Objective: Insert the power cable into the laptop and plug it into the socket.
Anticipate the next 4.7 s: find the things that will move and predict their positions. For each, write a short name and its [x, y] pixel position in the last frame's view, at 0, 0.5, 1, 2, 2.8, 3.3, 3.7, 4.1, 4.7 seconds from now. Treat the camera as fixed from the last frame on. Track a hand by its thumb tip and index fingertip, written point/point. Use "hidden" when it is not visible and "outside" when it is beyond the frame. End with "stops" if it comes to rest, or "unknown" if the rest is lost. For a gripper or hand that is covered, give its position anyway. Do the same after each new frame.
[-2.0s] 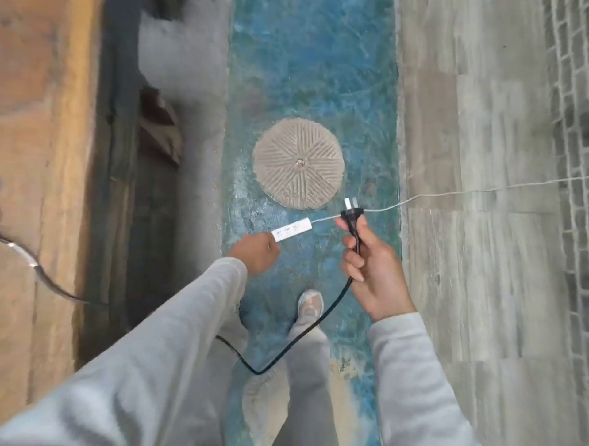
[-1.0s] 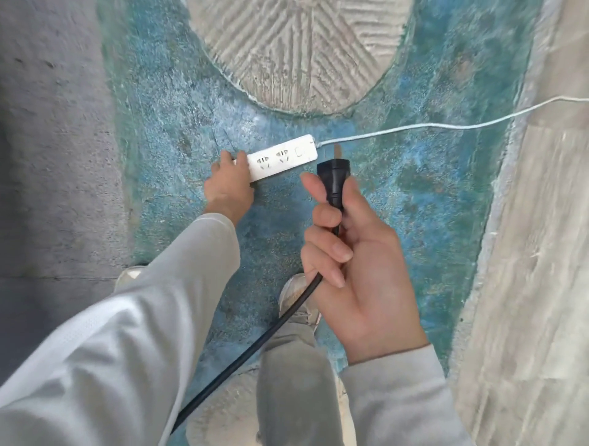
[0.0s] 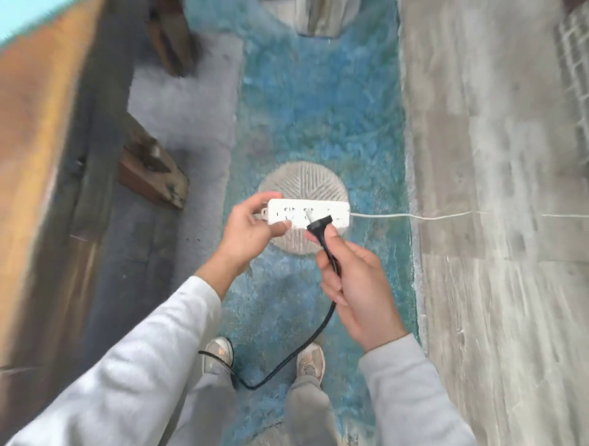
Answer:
white power strip: [304, 212] [373, 166] [381, 177] [385, 173] [390, 181] [374, 182] [369, 204] [372, 214] [279, 296]
black power cable with adapter: [313, 337] [317, 325] [319, 321] [325, 328] [321, 321] [307, 314] [300, 317] [301, 287] [20, 340]
left hand: [288, 227]/[282, 200] [328, 168]/[328, 132] [337, 174]/[338, 146] [355, 178]/[356, 153] [364, 181]/[367, 159] [359, 187]/[362, 167] [367, 232]/[330, 178] [295, 302]/[289, 324] [210, 334]/[199, 355]
right hand: [329, 229]/[305, 240] [372, 182]/[353, 195] [389, 192]/[374, 205] [389, 191]/[388, 234] [383, 189]/[395, 236] [361, 196]/[368, 236] [361, 210]/[355, 226] [360, 224]/[352, 218] [215, 298]/[207, 300]

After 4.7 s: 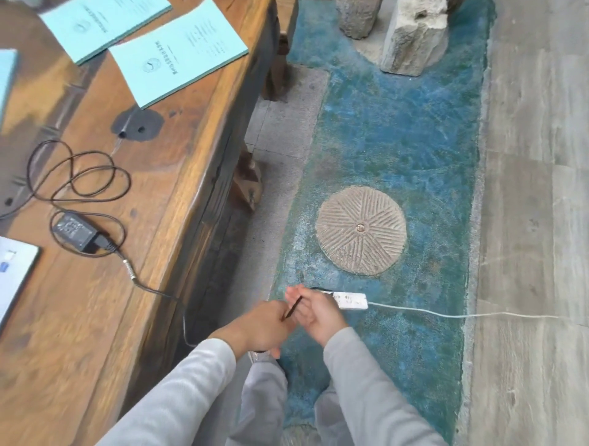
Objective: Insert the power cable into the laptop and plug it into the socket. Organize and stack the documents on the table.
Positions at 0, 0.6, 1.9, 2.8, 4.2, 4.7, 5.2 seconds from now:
white power strip: [348, 301] [337, 286] [337, 286] hidden hidden hidden hidden
black power cable with adapter: [147, 289] [142, 288] [63, 213] stops
green booklet: [178, 53] [178, 53] [178, 53] [178, 53] [179, 53] [175, 53] [157, 76]
left hand: [295, 316]/[286, 330] [239, 279]/[232, 289] [53, 255]/[33, 220] [20, 153]/outside [161, 61]/[177, 80] [170, 48]/[183, 55] [141, 70]/[155, 87]
right hand: [296, 290]/[290, 290] [247, 282]/[238, 288] [113, 241]/[136, 191] [65, 91]/[22, 29] [172, 51]/[165, 24] [161, 38]/[155, 25] [145, 56]/[146, 40]

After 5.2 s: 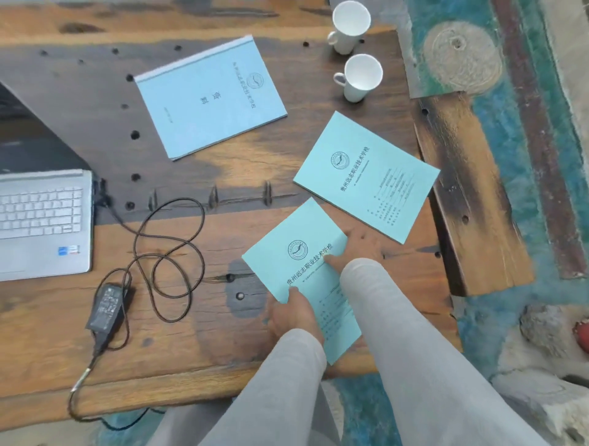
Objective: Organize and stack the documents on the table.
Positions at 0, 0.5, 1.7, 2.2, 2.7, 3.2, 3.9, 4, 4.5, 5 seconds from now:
green booklet: [308, 276] [244, 233] [215, 235] [211, 237] [209, 233] [209, 233] [209, 233] [209, 233] [209, 233] hidden
blue booklet with white spine: [211, 97] [211, 97] [211, 97] [211, 97] [211, 97] [213, 96] [215, 81] [207, 64] [199, 215] [209, 232]
left hand: [293, 288]/[289, 293] [207, 240]/[201, 232] [174, 276]/[167, 246] [150, 296]/[151, 279] [180, 159]/[168, 134] [195, 84]/[186, 62] [171, 41]/[173, 58] [156, 40]/[161, 61] [142, 209]/[157, 226] [162, 255]/[165, 248]
right hand: [325, 256]/[350, 235] [261, 225]/[291, 215] [225, 239]/[253, 207] [220, 238]/[245, 204] [229, 153]/[245, 147] [226, 124]/[229, 139] [221, 116]/[218, 130] [228, 108]/[222, 122] [239, 204]/[248, 208] [241, 240]/[259, 223]

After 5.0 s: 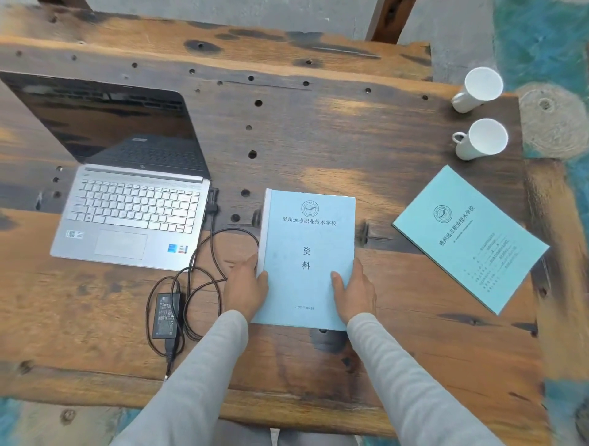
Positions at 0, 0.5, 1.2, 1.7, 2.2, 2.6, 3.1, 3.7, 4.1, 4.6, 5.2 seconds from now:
green booklet: [470, 238] [470, 238] [470, 238] [462, 232] [456, 228] [427, 230] [303, 249] [296, 264] [302, 262] [303, 262] [281, 245]
left hand: [263, 272]/[264, 266] [260, 278]/[261, 259] [362, 257]/[351, 245] [464, 248]/[446, 258] [473, 241]/[461, 238] [448, 196]/[448, 199] [271, 222]/[272, 225] [250, 258]/[256, 252] [253, 254]/[258, 254] [258, 256]/[265, 247] [398, 193]/[388, 169]
right hand: [336, 273]/[352, 259] [333, 278]/[347, 269] [387, 251]/[392, 248] [468, 223]/[497, 205] [465, 213]/[491, 215] [455, 204]/[433, 227] [346, 235]/[346, 248] [330, 263]/[337, 258] [336, 260]/[339, 256] [335, 264]/[343, 259] [452, 181]/[492, 169]

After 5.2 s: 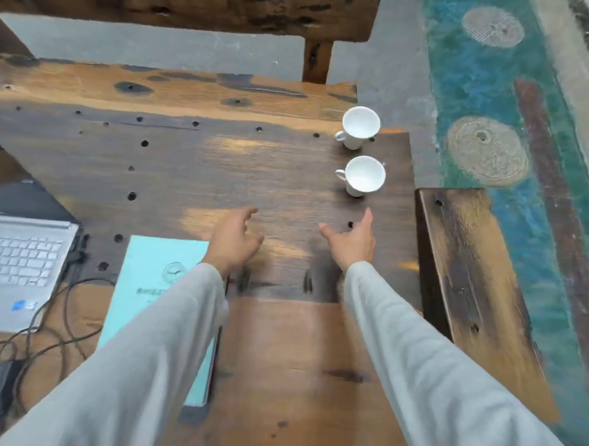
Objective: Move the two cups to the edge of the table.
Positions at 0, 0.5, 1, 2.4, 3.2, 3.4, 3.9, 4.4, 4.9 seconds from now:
white cup: [364, 177] [361, 177] [341, 230] outside outside stops
white cup: [359, 127] [359, 127] [359, 127] [359, 127] [359, 127] [359, 127] [356, 126] [352, 147] [350, 315]
left hand: [261, 238]/[256, 212] [341, 191]/[345, 157] [320, 272]/[330, 223] outside [359, 246]/[321, 229] [359, 194]/[325, 178] [347, 149]/[326, 122] [356, 188]/[344, 144] [384, 381]/[349, 317]
right hand: [320, 224]/[367, 209] [347, 196]/[390, 179] [332, 252]/[357, 212] outside/[319, 430] [422, 260]/[434, 212] [399, 200]/[418, 165] [358, 147]/[382, 112] [363, 168]/[363, 127] [357, 345]/[347, 284]

